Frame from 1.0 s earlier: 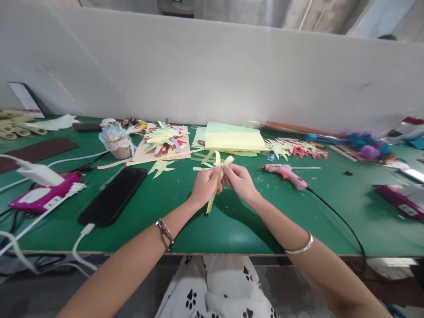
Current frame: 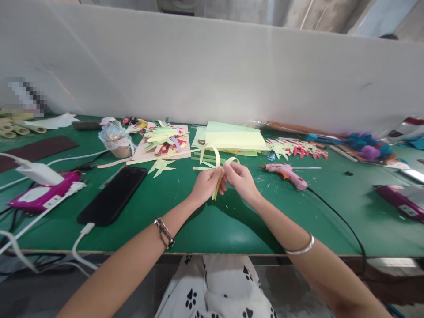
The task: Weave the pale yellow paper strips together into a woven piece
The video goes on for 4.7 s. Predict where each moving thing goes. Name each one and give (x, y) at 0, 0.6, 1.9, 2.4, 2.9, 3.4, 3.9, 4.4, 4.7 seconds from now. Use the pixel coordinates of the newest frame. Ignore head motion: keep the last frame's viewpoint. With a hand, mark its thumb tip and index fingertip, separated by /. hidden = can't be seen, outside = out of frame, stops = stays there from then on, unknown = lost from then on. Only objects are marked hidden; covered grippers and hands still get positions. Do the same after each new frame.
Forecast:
pale yellow paper strip: (225, 165) (232, 160) (232, 159) (234, 163) (235, 160) (231, 172) (233, 147) (210, 156) (216, 151)
pale yellow paper strip: (216, 154) (221, 159) (213, 155) (212, 155) (201, 151) (203, 195) stops
left hand: (227, 165)/(225, 183) (227, 166)/(227, 182) (220, 166)/(216, 183) (220, 165)/(218, 186) (208, 154)/(211, 176) (198, 197)/(194, 175) (240, 148)/(241, 159) (206, 137)/(210, 133) (218, 145)/(226, 142)
right hand: (224, 163)/(231, 178) (231, 159)/(236, 175) (219, 167)/(227, 181) (221, 164)/(227, 182) (222, 168)/(231, 181) (226, 187)/(230, 192) (261, 128)/(262, 149) (213, 175)/(219, 188) (233, 152)/(230, 158)

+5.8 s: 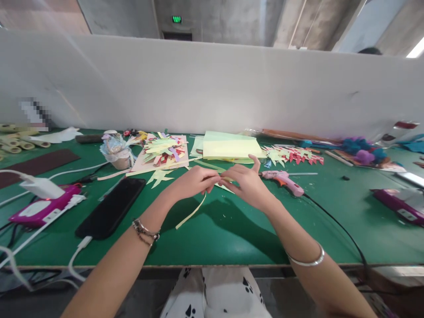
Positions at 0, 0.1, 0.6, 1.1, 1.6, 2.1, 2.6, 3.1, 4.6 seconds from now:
pale yellow paper strip: (219, 178) (219, 179) (216, 183) (215, 179) (213, 179) (205, 175) (203, 172) (204, 172) (207, 186)
left hand: (222, 179)/(217, 191) (221, 180)/(213, 192) (217, 183)/(213, 193) (211, 179)/(208, 190) (207, 178)/(206, 187) (184, 175)/(184, 186) (178, 176)/(180, 184) (179, 175)/(181, 183) (185, 181)/(187, 188)
right hand: (222, 180)/(221, 183) (224, 178)/(226, 184) (219, 183)/(222, 191) (221, 178)/(233, 189) (221, 180)/(231, 189) (230, 177)/(230, 181) (234, 168)/(232, 169) (234, 166)/(233, 168) (231, 187)/(232, 197)

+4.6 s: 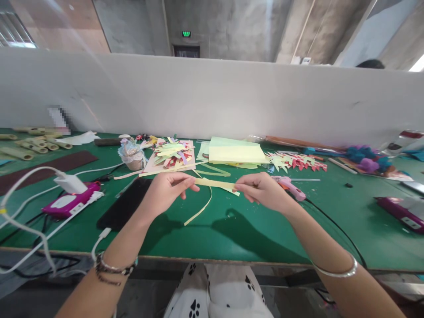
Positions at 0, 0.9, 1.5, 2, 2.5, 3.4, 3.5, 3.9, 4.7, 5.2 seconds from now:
pale yellow paper strip: (216, 184) (233, 204) stops
pale yellow paper strip: (207, 203) (203, 202) (215, 184) (214, 201) (217, 201) (219, 202) (219, 202) (218, 203) (217, 202) (219, 197)
left hand: (196, 180)/(197, 187) (208, 197)/(204, 201) (213, 185)/(209, 190) (219, 194)/(213, 199) (219, 202)/(213, 214) (212, 204)/(210, 210) (210, 202)/(207, 213) (220, 203)/(209, 214) (213, 201)/(213, 210) (201, 198)/(201, 208)
right hand: (235, 186)/(237, 196) (254, 201)/(257, 211) (221, 182)/(218, 183) (226, 172)/(229, 175) (239, 185)/(238, 188) (232, 201)/(232, 210) (235, 200)/(234, 210) (220, 209)/(223, 213) (223, 204)/(222, 214) (236, 195)/(238, 202)

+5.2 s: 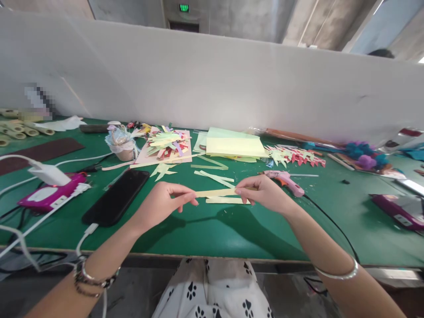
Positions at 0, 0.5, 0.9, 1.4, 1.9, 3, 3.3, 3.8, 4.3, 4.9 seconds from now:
pale yellow paper strip: (215, 193) (215, 193) (215, 194) (214, 199) (209, 177) (198, 179) (203, 178) (197, 156) (216, 140) (216, 142)
pale green folded paper strip: (213, 163) (213, 163) (213, 163) (213, 163) (213, 163) (214, 150) (215, 146) (229, 138) (238, 136) (239, 137)
left hand: (197, 194)/(196, 205) (190, 194)/(190, 206) (189, 198)/(188, 209) (191, 208)/(193, 206) (221, 169)/(223, 179) (209, 165)/(209, 168) (209, 165)/(206, 167) (197, 137)/(196, 140) (224, 124)/(222, 127) (219, 135)/(218, 137)
right hand: (235, 191)/(236, 198) (244, 189)/(241, 195) (245, 187)/(247, 198) (240, 179)/(242, 188) (230, 163)/(224, 161) (224, 144)/(221, 143) (227, 136)/(223, 138) (245, 123)/(238, 126) (244, 131)/(241, 132) (242, 135)/(237, 131)

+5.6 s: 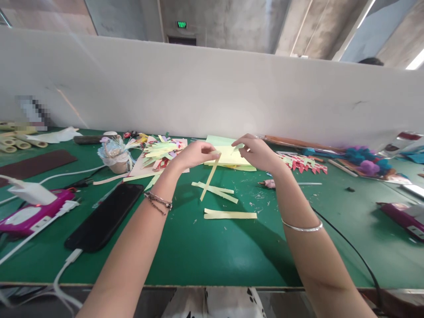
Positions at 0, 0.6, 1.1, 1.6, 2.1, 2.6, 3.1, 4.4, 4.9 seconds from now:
pale yellow paper strip: (211, 174) (199, 169) (201, 178) (207, 169) (208, 160) (209, 155) (221, 150) (219, 161) (236, 167)
pale green folded paper strip: (237, 149) (244, 162) (237, 163) (248, 162) (223, 154) (224, 156) (214, 152) (210, 148) (221, 140)
left hand: (221, 156)/(217, 160) (200, 152)/(201, 156) (204, 158)/(201, 164) (206, 142)/(209, 148) (212, 140)/(220, 140) (212, 146)/(220, 134) (216, 138)/(221, 131) (223, 142)/(227, 136) (222, 141)/(220, 137)
right hand: (244, 151)/(230, 148) (240, 150)/(231, 144) (237, 142)/(229, 145) (251, 127)/(240, 136) (244, 129)/(230, 135) (243, 130)/(233, 134) (239, 133)/(229, 136) (235, 132)/(224, 138) (217, 148)/(221, 137)

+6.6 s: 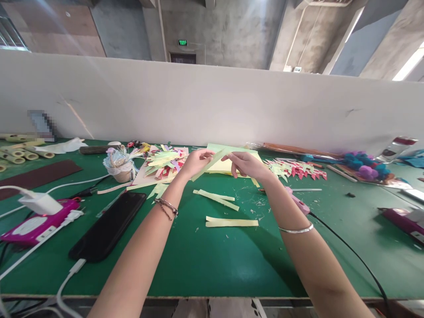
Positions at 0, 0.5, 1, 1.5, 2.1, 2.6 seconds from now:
pale yellow paper strip: (250, 178) (252, 178) (247, 177) (219, 183) (221, 182) (222, 181)
pale green folded paper strip: (210, 164) (214, 178) (212, 182) (218, 182) (221, 183) (222, 182)
left hand: (214, 158)/(217, 155) (224, 156)/(226, 155) (227, 161)/(225, 160) stops
right hand: (228, 155)/(221, 161) (226, 161)/(226, 171) (228, 165)/(233, 174) stops

